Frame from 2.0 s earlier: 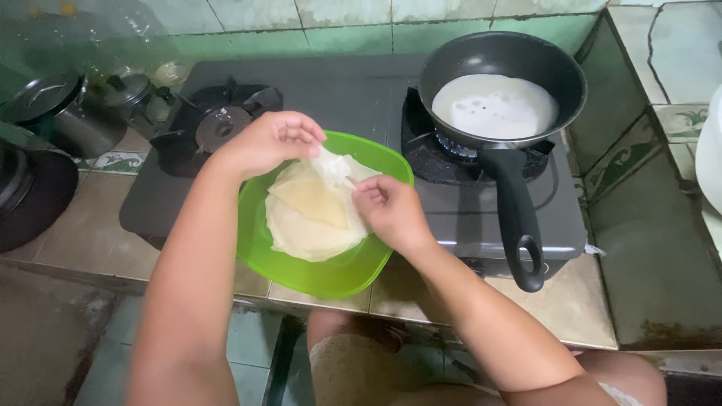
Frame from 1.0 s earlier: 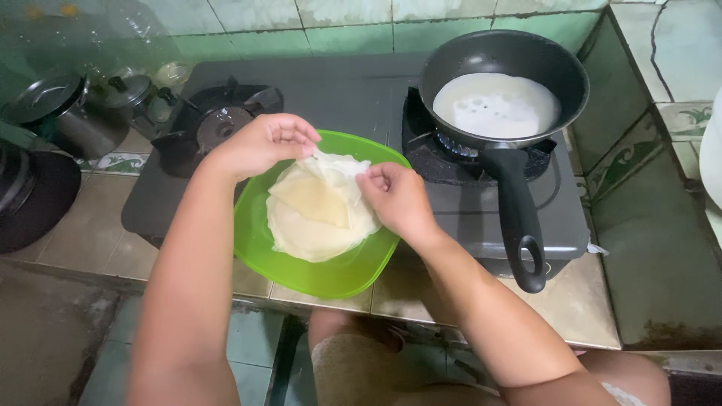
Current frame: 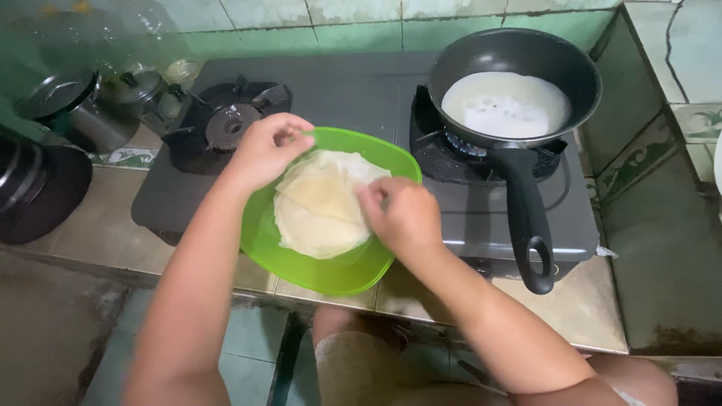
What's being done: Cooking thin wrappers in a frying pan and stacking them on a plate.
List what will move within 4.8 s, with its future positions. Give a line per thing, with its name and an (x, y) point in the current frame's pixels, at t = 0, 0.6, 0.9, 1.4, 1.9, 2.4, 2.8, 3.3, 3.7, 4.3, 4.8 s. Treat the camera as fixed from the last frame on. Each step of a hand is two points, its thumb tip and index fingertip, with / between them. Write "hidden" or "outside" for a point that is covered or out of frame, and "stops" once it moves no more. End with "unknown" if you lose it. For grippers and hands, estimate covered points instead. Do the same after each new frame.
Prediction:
thin pale cooked wrapper: (327, 189) (330, 191) (330, 191) (324, 191) (322, 192) (324, 194) (327, 201) (324, 201) (329, 204) (320, 208) (321, 208)
left hand: (311, 146)/(311, 135) (298, 184)/(302, 167) (303, 182)/(308, 173) (296, 178)/(303, 172) (285, 179)/(285, 171) (309, 193)/(302, 196) (320, 202)/(305, 204) (332, 217)/(317, 217) (317, 215)/(308, 212) (309, 217)/(292, 203) (299, 215)/(293, 206)
right hand: (362, 190)/(374, 195) (348, 215)/(352, 211) (351, 218)/(354, 213) (335, 167)/(340, 159) (327, 158)/(334, 156) (313, 169)/(318, 167) (311, 172)/(314, 177) (315, 175)/(317, 179) (325, 169)/(323, 170) (309, 175)/(305, 177) (314, 175)/(310, 176)

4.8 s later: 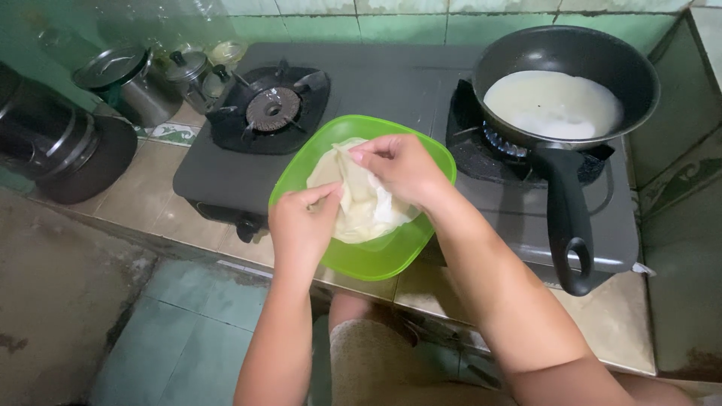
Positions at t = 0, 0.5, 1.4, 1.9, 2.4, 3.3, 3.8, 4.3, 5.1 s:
thin pale cooked wrapper: (359, 188) (359, 189) (348, 187) (361, 188) (356, 190) (358, 176) (360, 197) (358, 204) (365, 209)
left hand: (338, 192)/(333, 183) (317, 214)/(318, 205) (301, 232)/(307, 215) (335, 188)/(353, 169) (342, 173)/(356, 157) (322, 167)/(325, 156) (327, 192)/(347, 184) (330, 202)/(330, 180) (387, 199)/(379, 193)
right hand: (355, 157)/(351, 157) (373, 155)/(372, 156) (358, 152)/(362, 150) (360, 234)/(385, 237) (350, 238)/(362, 239) (400, 175)/(399, 173) (395, 187)/(394, 180) (401, 206)/(388, 206) (397, 192)/(409, 188)

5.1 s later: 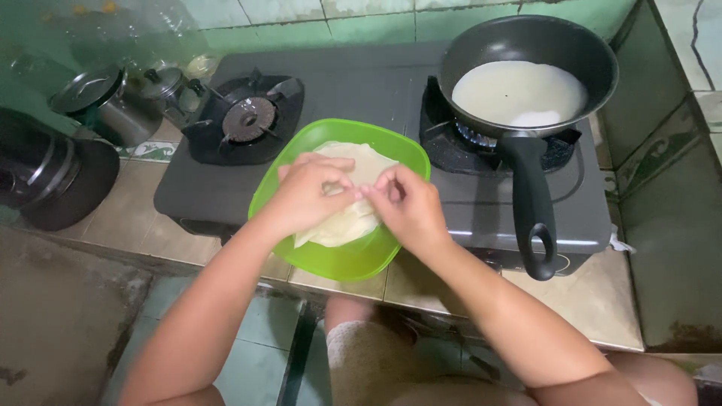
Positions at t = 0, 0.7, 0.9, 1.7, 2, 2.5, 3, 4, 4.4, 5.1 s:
thin pale cooked wrapper: (336, 212) (332, 214) (333, 214) (333, 203) (329, 209) (329, 212) (316, 184) (323, 185) (328, 182) (342, 183)
left hand: (357, 199)/(350, 195) (347, 191)/(345, 189) (346, 186)/(346, 186) (357, 168)/(355, 169) (317, 181)/(315, 182) (304, 221)/(298, 213) (274, 177)/(275, 176) (299, 158)/(293, 136) (311, 175)/(309, 148) (324, 181)/(322, 158)
right hand: (366, 192)/(378, 187) (361, 229)/(367, 223) (365, 229)/(367, 223) (368, 208)/(375, 182) (340, 188)/(347, 176) (343, 201)/(351, 195) (344, 164)/(344, 166) (312, 194)/(314, 160) (348, 194)/(345, 185) (345, 203)/(348, 197)

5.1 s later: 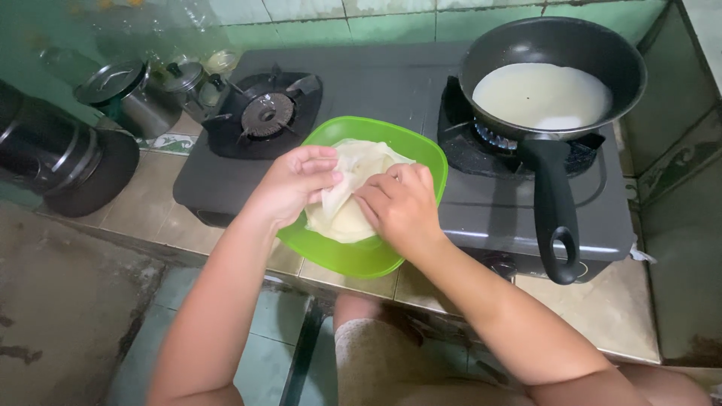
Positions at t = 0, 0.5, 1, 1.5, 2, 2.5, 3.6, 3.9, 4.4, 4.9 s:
thin pale cooked wrapper: (354, 179) (355, 181) (357, 181) (364, 182) (366, 191) stops
left hand: (336, 177)/(335, 156) (334, 178)/(331, 157) (339, 175)/(335, 156) (345, 214)/(340, 194) (339, 220)/(330, 199) (342, 221)/(330, 197) (330, 221)/(337, 213) (335, 224)/(343, 212) (340, 227)/(339, 212) (334, 223)/(330, 204)
right hand: (357, 199)/(360, 193) (357, 208)/(365, 203) (359, 213)/(353, 200) (357, 210)/(365, 196) (352, 236)/(357, 233) (351, 232)/(355, 232) (352, 239)/(357, 242) (347, 231)/(355, 229) (352, 235)/(353, 233) (351, 232)/(354, 235)

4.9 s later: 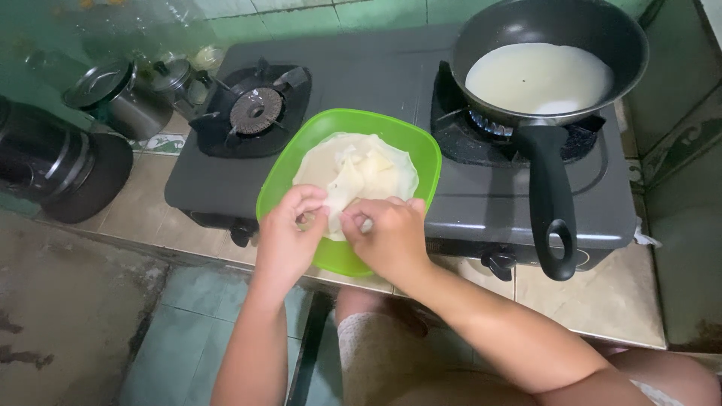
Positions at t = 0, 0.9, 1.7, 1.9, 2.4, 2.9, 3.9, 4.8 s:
left hand: (327, 212)/(322, 192) (333, 209)/(323, 187) (326, 211)/(336, 196) (335, 211)/(340, 198) (328, 205)/(332, 196) (326, 199)/(318, 180) (323, 193)/(334, 181) (314, 187)/(324, 173)
right hand: (344, 220)/(347, 224) (342, 214)/(344, 208) (350, 220)/(355, 210) (341, 216)/(352, 207) (345, 212)/(353, 214) (343, 211)/(355, 205) (355, 210)/(359, 201) (350, 227)/(346, 217)

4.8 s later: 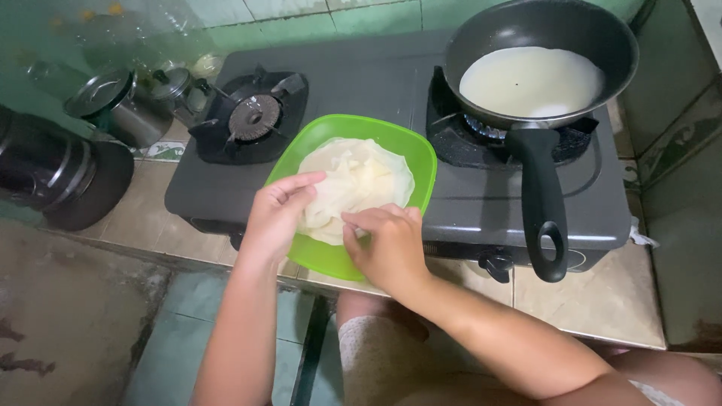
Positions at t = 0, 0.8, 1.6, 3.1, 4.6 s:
left hand: (313, 192)/(323, 178) (318, 183)/(315, 172) (284, 179)/(277, 172) (306, 144)/(301, 142) (306, 147)/(301, 132)
right hand: (348, 231)/(344, 221) (341, 191)/(360, 173) (344, 221)/(346, 218) (352, 147)/(352, 148) (370, 128)/(369, 120)

